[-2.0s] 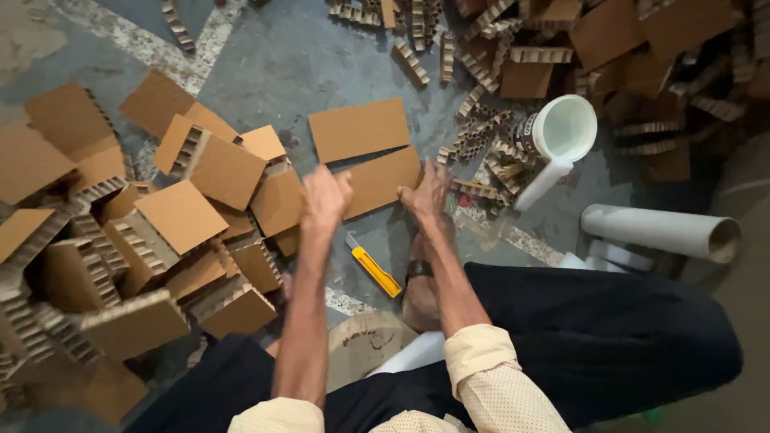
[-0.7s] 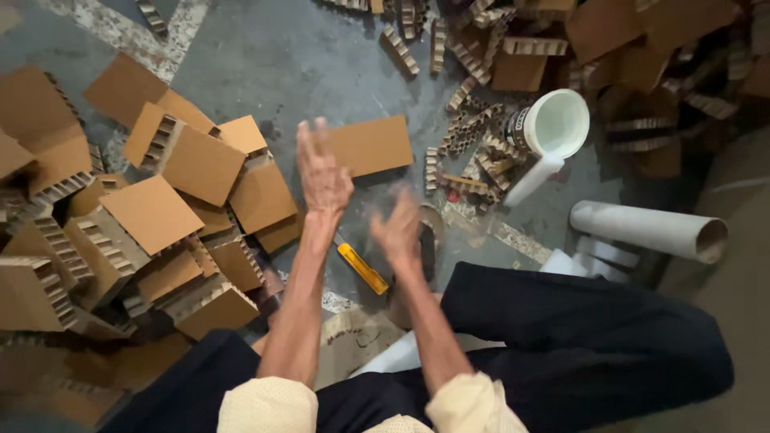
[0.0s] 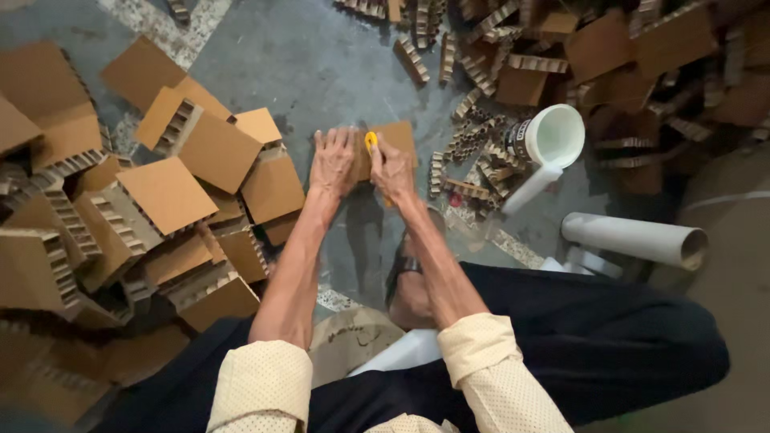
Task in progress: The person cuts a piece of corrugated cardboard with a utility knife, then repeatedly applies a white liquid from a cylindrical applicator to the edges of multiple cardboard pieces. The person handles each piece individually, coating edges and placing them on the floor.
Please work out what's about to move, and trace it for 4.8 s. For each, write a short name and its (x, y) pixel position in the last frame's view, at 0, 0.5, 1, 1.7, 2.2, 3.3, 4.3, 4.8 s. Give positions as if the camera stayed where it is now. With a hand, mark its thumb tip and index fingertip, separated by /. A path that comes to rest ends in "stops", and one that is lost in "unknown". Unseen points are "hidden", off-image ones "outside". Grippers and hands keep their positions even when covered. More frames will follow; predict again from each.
yellow utility knife: (375, 154) (368, 145) (378, 195) (369, 170) (369, 171) (370, 172) (375, 216) (378, 180)
left hand: (352, 158)/(352, 126) (348, 169)/(349, 131) (351, 183)/(350, 130) (349, 204)/(359, 153) (348, 205)/(356, 153) (345, 200)/(350, 151) stops
right hand: (377, 147)/(377, 137) (370, 154)/(370, 139) (380, 210)/(381, 192) (369, 179)/(371, 156) (369, 180)/(371, 157) (369, 177)/(368, 157) (378, 223)/(374, 199) (379, 191)/(382, 167)

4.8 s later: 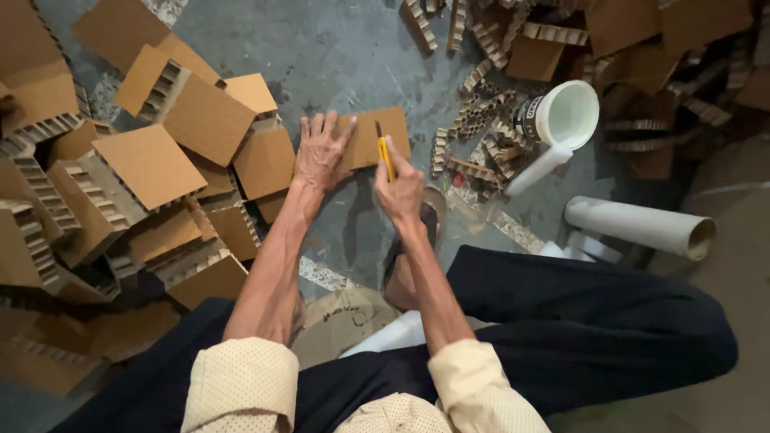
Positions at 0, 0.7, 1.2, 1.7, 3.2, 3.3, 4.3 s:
yellow utility knife: (385, 154) (376, 149) (375, 193) (382, 256) (382, 256) (382, 256) (364, 116)
rectangular honeycomb cardboard piece: (359, 140) (359, 140) (359, 140) (420, 149) (25, 256) stops
left hand: (347, 176)/(353, 121) (349, 176)/(355, 120) (348, 175)/(354, 120) (382, 189)/(383, 113) unknown
right hand: (383, 165)/(388, 139) (378, 157)/(376, 137) (371, 204)/(375, 183) (452, 141)/(442, 135) (436, 131)/(438, 131) (410, 150)/(420, 152) (369, 131)/(367, 115)

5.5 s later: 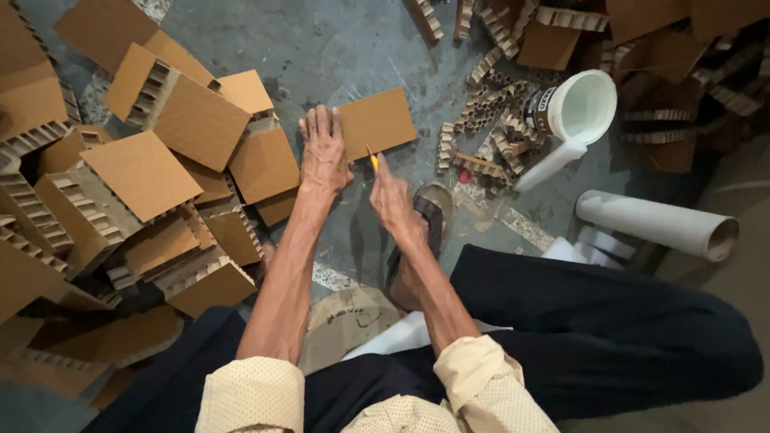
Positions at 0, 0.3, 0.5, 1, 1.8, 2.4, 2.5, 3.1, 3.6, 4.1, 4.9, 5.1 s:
yellow utility knife: (375, 165) (375, 182) (386, 186) (361, 140) (359, 137) (356, 134) (359, 141) (365, 175) (373, 195) (358, 134) stops
rectangular honeycomb cardboard piece: (363, 127) (363, 127) (354, 134) (345, 139) stops
left hand: (350, 172)/(332, 109) (348, 171)/(334, 110) (338, 179)/(350, 120) (337, 177)/(348, 124) (338, 177)/(347, 125) (341, 179)/(327, 118) stops
right hand: (378, 174)/(381, 150) (377, 199)/(384, 172) (385, 195)/(395, 171) (361, 152)/(364, 129) (361, 153)/(361, 129) (361, 150)/(356, 132) (364, 156)/(359, 138) (369, 193)/(367, 170) (373, 203)/(373, 179) (361, 145)/(361, 123) stops

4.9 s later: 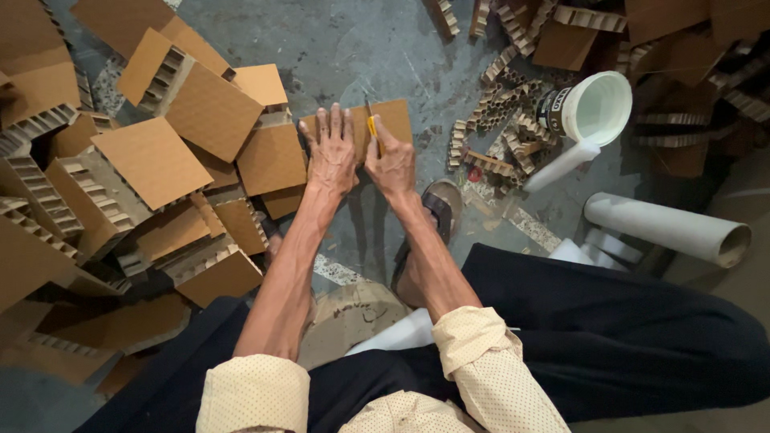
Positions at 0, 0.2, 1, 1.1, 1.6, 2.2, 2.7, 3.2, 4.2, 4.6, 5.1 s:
yellow utility knife: (373, 127) (373, 130) (376, 177) (377, 186) (397, 235) stops
rectangular honeycomb cardboard piece: (359, 133) (359, 133) (359, 133) (360, 135) (424, 171) (475, 275) (421, 244) (478, 244) (406, 125) stops
left hand: (353, 177)/(344, 113) (355, 177)/(344, 113) (354, 175)/(343, 110) (353, 174)/(341, 109) (425, 182)/(410, 126) (464, 212)/(447, 207) (403, 213)/(392, 173) (420, 240)/(428, 182) (377, 158)/(356, 136) (373, 155)/(348, 130) (375, 154)/(352, 126)
right hand: (374, 139)/(376, 116) (374, 139)/(375, 115) (377, 188)/(378, 169) (375, 202)/(377, 180) (482, 150)/(464, 142) (458, 215)/(468, 192) (513, 129)/(514, 114) (511, 225)/(488, 165) (570, 133)/(575, 114) (530, 186)/(587, 151) (532, 159)/(560, 116)

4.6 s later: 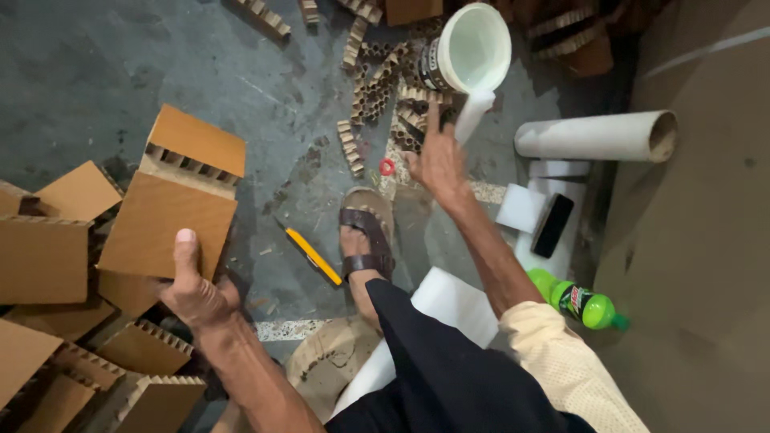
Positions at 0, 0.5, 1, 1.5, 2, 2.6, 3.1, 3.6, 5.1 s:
rectangular honeycomb cardboard piece: (176, 198) (172, 206) (159, 202) (130, 222) (85, 237) (95, 237) (85, 246) (80, 238) outside
bunch of honeycomb cardboard scraps: (397, 96) (353, 93) (322, 77) (42, 33) hidden hidden hidden hidden hidden
narrow brown cardboard strip: hidden hidden hidden hidden (316, 160) (284, 118) (277, 178) (300, 210) hidden
left hand: (185, 238)/(153, 222) (182, 239)/(151, 218) (169, 240)/(143, 223) (146, 256)/(129, 240) (107, 280)/(75, 273) (115, 284)/(86, 274) (91, 292)/(83, 270) (75, 291)/(67, 274) outside
right hand: (405, 153)/(436, 95) (390, 128)/(388, 76) (386, 132)/(409, 100) (103, 54)/outside (320, 173)/(318, 147) (281, 128)/(281, 118) (297, 195)/(289, 169) (309, 212)/(301, 201) (63, 77)/(64, 76)

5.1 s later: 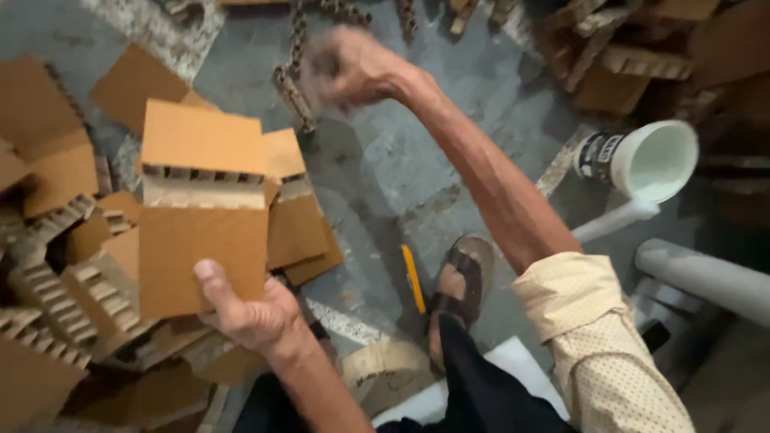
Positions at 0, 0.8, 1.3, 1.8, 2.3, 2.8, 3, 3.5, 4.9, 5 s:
rectangular honeycomb cardboard piece: (205, 209) (198, 223) (271, 184) (242, 192) (211, 201) (200, 214) (197, 219) (307, 199) (447, 165) (458, 157)
white foam applicator stick: (615, 221) (615, 221) (615, 221) (615, 221) (615, 221) (615, 221) (615, 221) (615, 221) (686, 144) (749, 152)
thin honeycomb core strip: hidden hidden (413, 170) (413, 170) (397, 165) hidden hidden hidden hidden hidden
left hand: (201, 267)/(179, 241) (203, 279)/(167, 255) (269, 244)/(229, 230) (231, 243)/(203, 218) (207, 262)/(179, 232) (191, 274)/(170, 246) (193, 277)/(169, 253) (262, 267)/(230, 239) (418, 193)/(421, 172) (429, 187)/(430, 164)
right hand: (318, 56)/(318, 55) outside (368, 3)/(375, 10) (300, 29)/outside (386, 160)/(423, 138) (302, 8)/(302, 20) (322, 135)/(294, 135) (370, 141)/(347, 108) (672, 141)/(677, 147) (728, 149)/(722, 153)

